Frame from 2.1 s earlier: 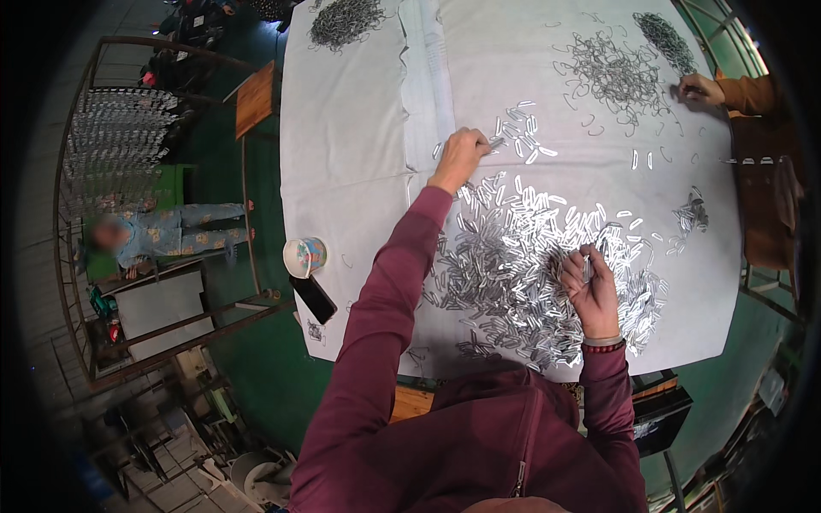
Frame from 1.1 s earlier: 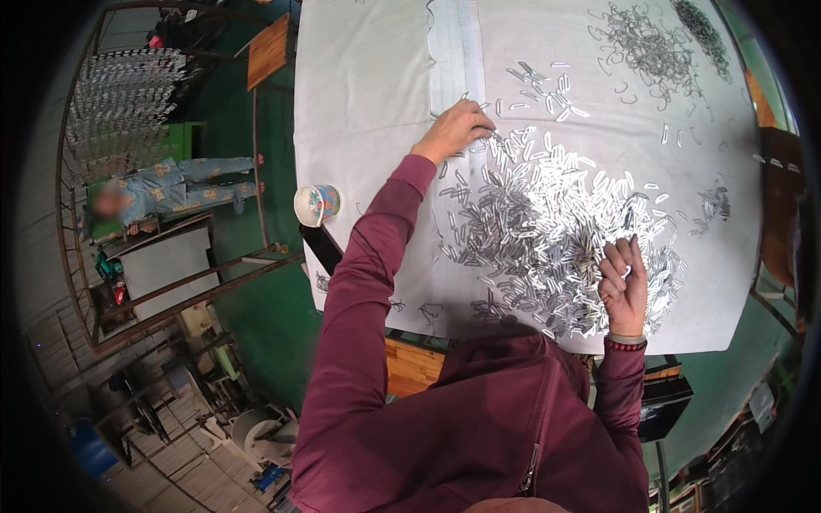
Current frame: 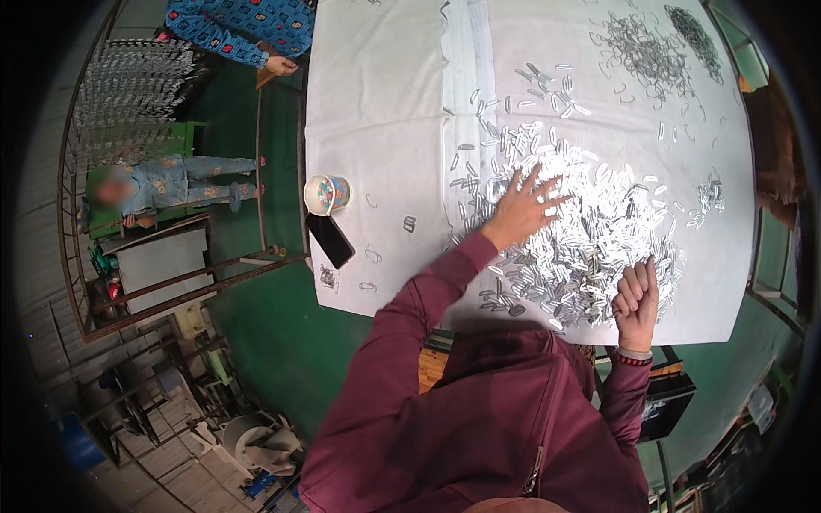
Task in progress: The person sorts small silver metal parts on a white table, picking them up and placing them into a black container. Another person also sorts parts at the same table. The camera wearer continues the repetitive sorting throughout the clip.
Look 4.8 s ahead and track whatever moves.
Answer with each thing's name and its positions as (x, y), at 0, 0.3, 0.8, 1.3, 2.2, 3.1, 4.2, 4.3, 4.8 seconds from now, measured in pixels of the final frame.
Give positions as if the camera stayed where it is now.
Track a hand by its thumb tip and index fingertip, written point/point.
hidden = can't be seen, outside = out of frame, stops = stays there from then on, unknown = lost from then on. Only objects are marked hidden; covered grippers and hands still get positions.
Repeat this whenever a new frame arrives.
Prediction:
small bunch of silver metal strips: (641, 278) (653, 291) (657, 316) (656, 331) (664, 326) (608, 262) (628, 267) (633, 277) (638, 291)
large pile of silver metal strips: (573, 228) (568, 237) (565, 260) (584, 255) (587, 240) (574, 245) (562, 243) stops
left hand: (555, 217)/(569, 194) (510, 132)/(524, 122) (487, 128)/(493, 107) (507, 197)/(503, 193) (489, 143)/(492, 122) (538, 176)/(534, 173) (505, 207)/(503, 186) (492, 202)/(493, 180) (467, 147)/(462, 140)
right hand: (652, 259)/(646, 288) (663, 271)/(657, 299) (668, 299)/(661, 326) (668, 312)/(660, 337) (676, 309)/(668, 332) (623, 241)/(615, 251) (637, 245)/(633, 273) (642, 255)/(637, 284) (647, 270)/(641, 298)

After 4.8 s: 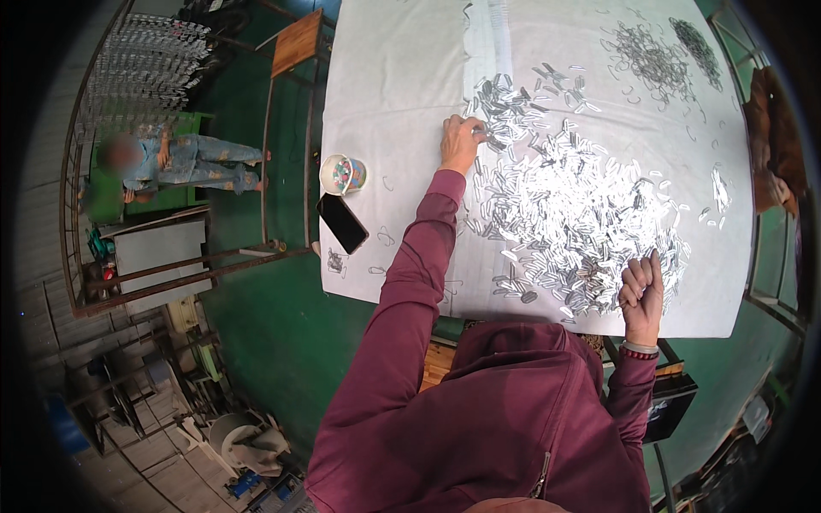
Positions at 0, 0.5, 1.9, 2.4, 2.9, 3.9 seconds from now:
small bunch of silver metal strips: (648, 273) (648, 271) (621, 266) (639, 292) (635, 282) (642, 293)
left hand: (483, 138)/(478, 131) (485, 141)/(485, 127) (523, 150)/(519, 145) (481, 120)/(490, 103) (506, 123)/(512, 116) (492, 149)/(488, 135)
right hand: (656, 252)/(651, 280) (656, 250)/(653, 277) (628, 244)/(625, 270) (651, 270)/(640, 275) (647, 262)/(637, 263) (650, 273)/(643, 278)

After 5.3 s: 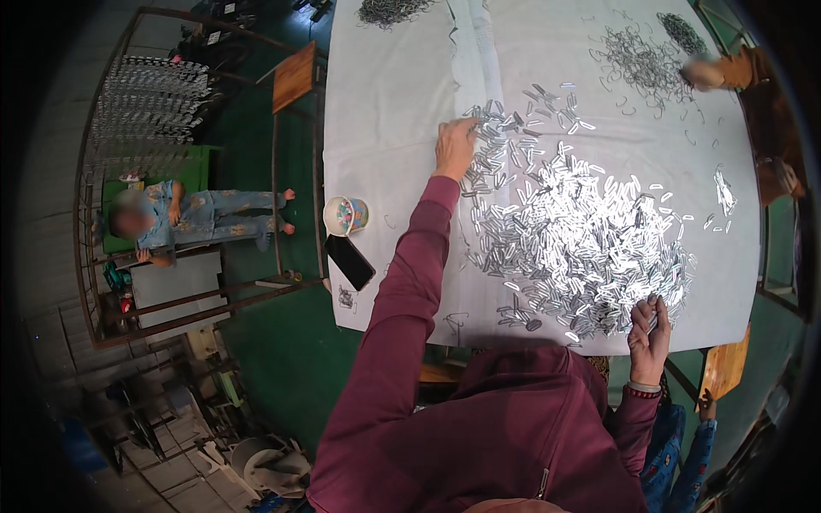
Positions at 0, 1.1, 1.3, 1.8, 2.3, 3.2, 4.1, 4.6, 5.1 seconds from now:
small bunch of silver metal strips: (652, 317) (631, 282) (631, 297) (608, 300) (612, 298) (629, 292) (605, 322) (608, 334) (626, 347)
large pile of silver metal strips: (580, 241) (581, 238) (584, 240) (579, 230) (579, 232) (577, 236) (579, 231) (588, 235) (597, 239)
left hand: (475, 132)/(475, 119) (527, 163)/(522, 136) (555, 220)/(555, 192) (500, 137)/(497, 128) (496, 125)/(492, 113) (532, 209)/(524, 183) (507, 161)/(506, 142) unknown
right hand: (662, 300)/(655, 303) (637, 255)/(632, 280) (640, 276)/(633, 290) (609, 290)/(607, 280) (629, 286)/(612, 279) (636, 271)/(630, 284) (616, 302)/(605, 305) (618, 313)/(605, 314) (636, 325)/(627, 339)

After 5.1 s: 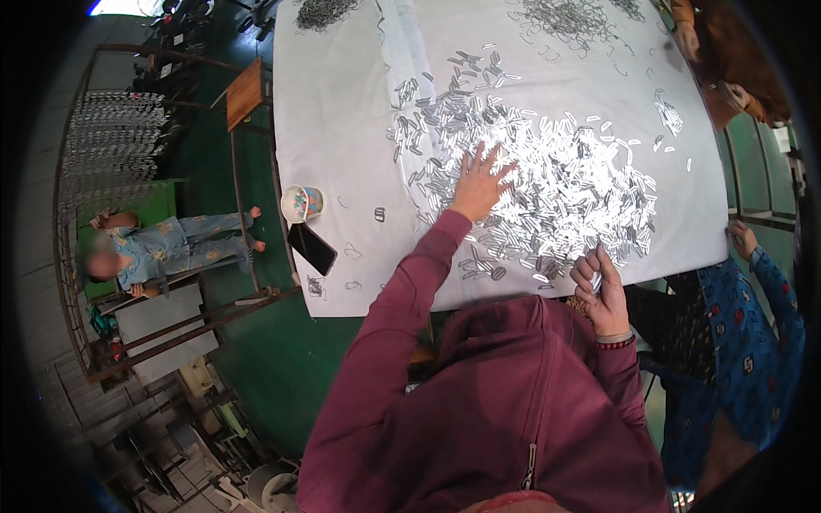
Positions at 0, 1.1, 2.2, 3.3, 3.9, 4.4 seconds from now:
small bunch of silver metal strips: (597, 272) (611, 300) (626, 295) (605, 279) (616, 286) (609, 289)
large pile of silver metal strips: (546, 182) (548, 192) (542, 182) (519, 183) (532, 189) (529, 181)
left hand: (509, 184)/(515, 159) (492, 145)/(487, 116) (533, 160)/(531, 157) (516, 210)/(517, 185) (463, 151)/(474, 133) (498, 232)/(523, 214)
right hand: (601, 247)/(595, 263) (616, 273)/(609, 283) (634, 269)/(628, 286) (614, 251)/(610, 273) (626, 257)/(622, 282) (617, 263)/(614, 287)

